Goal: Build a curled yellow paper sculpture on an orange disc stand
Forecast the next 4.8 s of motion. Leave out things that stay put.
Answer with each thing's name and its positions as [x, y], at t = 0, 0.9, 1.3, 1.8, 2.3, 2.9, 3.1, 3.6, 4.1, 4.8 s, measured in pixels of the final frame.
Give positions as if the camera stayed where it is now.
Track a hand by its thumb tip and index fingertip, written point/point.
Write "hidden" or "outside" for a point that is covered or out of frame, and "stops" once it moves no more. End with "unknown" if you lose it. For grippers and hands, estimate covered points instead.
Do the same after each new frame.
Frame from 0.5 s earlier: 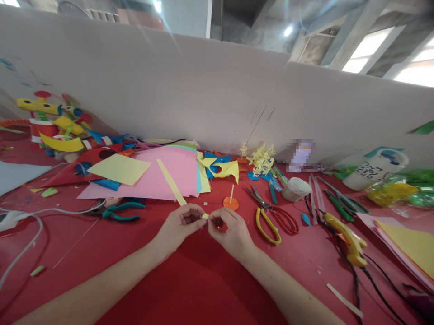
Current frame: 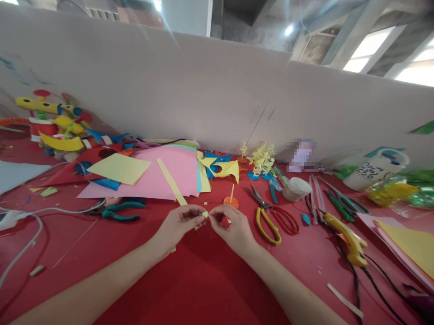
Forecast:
left hand: [206, 217]/[206, 214] [206, 219]/[207, 215] [206, 220]/[206, 213] [207, 220]/[206, 215] [207, 223]/[208, 217] [208, 221]/[208, 216] [208, 227]/[210, 218] [205, 218]/[206, 212] stops
right hand: [214, 217]/[211, 217] [214, 219]/[211, 220] [212, 221]/[208, 221] [213, 218]/[209, 218] [215, 221]/[210, 224] [215, 221]/[210, 223] [215, 223]/[211, 227] [215, 215]/[212, 216] [213, 218]/[209, 220] [212, 220]/[209, 222]

